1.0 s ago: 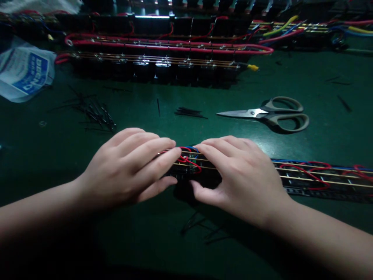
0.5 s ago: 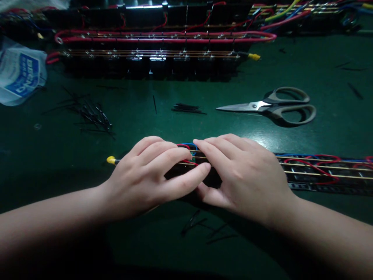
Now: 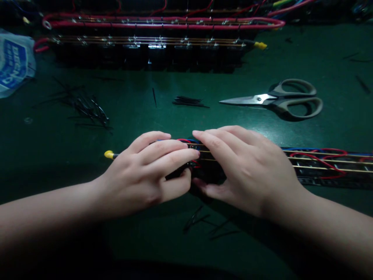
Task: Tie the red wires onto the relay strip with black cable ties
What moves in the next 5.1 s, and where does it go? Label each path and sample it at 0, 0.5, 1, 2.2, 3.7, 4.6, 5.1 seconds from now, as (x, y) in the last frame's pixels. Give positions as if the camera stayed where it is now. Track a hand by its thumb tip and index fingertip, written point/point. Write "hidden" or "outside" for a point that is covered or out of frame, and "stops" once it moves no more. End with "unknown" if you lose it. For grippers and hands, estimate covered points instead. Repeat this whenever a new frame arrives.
left hand: (177, 174)/(191, 175) (176, 176)/(194, 175) (180, 177)/(205, 166) (174, 179)/(193, 165) (177, 185)/(191, 183) (91, 124)/(96, 122) (97, 125)/(98, 129)
right hand: (200, 171)/(195, 135) (205, 169)/(196, 143) (206, 170)/(204, 157) (203, 168)/(203, 157) (207, 167)/(200, 156) (209, 162)/(201, 156) (210, 163)/(202, 157)

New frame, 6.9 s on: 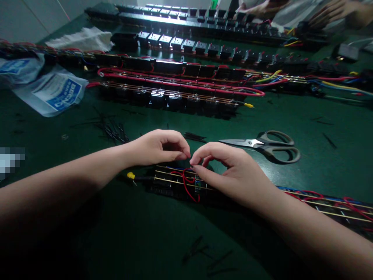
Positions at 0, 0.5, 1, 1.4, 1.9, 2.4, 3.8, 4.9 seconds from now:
black cable tie: (191, 163) (190, 164) (190, 165) (190, 167) (191, 166) (200, 169) (181, 167) (189, 168)
left hand: (185, 157)/(188, 157) (184, 162)/(190, 165) (184, 162)/(189, 164) (177, 171)/(177, 171) (175, 171)/(174, 173) (175, 171)/(176, 175) (188, 151)/(182, 162) (189, 166)/(188, 162)
right hand: (196, 166)/(192, 167) (197, 166)/(190, 163) (198, 167)/(192, 167) (199, 165)/(195, 165) (199, 163)/(199, 161) (207, 163)/(211, 160) (191, 185)/(189, 191) (194, 176)/(189, 180)

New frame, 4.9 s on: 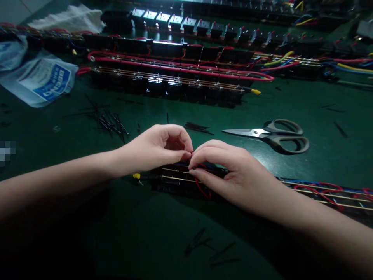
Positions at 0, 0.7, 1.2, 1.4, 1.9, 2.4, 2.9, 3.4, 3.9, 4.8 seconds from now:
left hand: (192, 157)/(190, 153) (191, 159)/(190, 157) (192, 159)/(192, 159) (191, 161)/(192, 160) (192, 159)/(193, 160) (192, 159)/(192, 158) (191, 158)/(191, 159) (191, 159)/(193, 160) stops
right hand: (197, 168)/(192, 172) (197, 162)/(195, 165) (197, 162)/(196, 166) (196, 161)/(196, 165) (196, 162)/(197, 166) (197, 162)/(197, 166) (196, 162)/(197, 165) (197, 163)/(197, 166) (196, 163)/(195, 164) (201, 161)/(199, 163)

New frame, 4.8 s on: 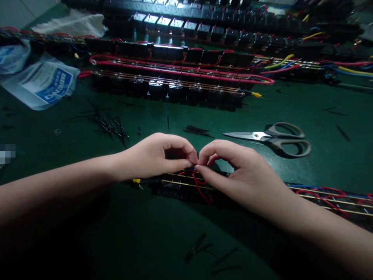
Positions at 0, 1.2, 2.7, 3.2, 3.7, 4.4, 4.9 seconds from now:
black cable tie: (195, 165) (197, 165) (188, 160) (188, 159) (190, 158) (187, 157) (187, 156)
left hand: (192, 164)/(196, 164) (192, 165)/(193, 166) (192, 158)/(188, 158) (191, 154)/(187, 155) (192, 157)/(188, 156) (188, 159)/(188, 158) (190, 156)/(188, 157)
right hand: (201, 165)/(199, 168) (201, 163)/(202, 167) (202, 167)/(200, 168) (201, 167)/(197, 169) (191, 187)/(191, 170) (191, 184)/(189, 169) (192, 184)/(188, 168)

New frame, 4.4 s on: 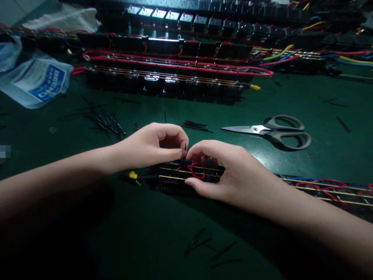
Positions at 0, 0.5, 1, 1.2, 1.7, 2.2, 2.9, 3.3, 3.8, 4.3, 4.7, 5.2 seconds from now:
left hand: (186, 153)/(186, 153) (187, 151)/(186, 151) (184, 151)/(185, 152) (186, 150)/(186, 149) (186, 147)/(186, 145) (186, 154)/(186, 154) (186, 154)/(186, 154) (183, 155)/(186, 155) (185, 154)/(187, 154) (184, 151)/(188, 150) (188, 152)/(186, 153) (188, 152)/(184, 155)

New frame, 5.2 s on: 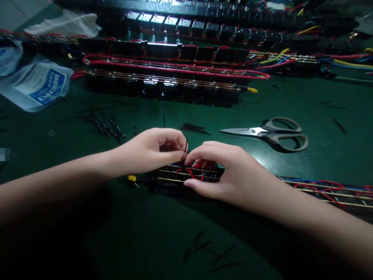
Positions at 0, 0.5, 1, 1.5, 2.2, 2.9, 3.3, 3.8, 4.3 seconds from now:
left hand: (186, 155)/(183, 158) (186, 153)/(184, 157) (187, 152)/(184, 154) (187, 152)/(184, 154) (187, 155)/(184, 158) (188, 151)/(185, 154) (188, 152)/(185, 156) (158, 137)/(160, 137) (136, 139)/(134, 132)

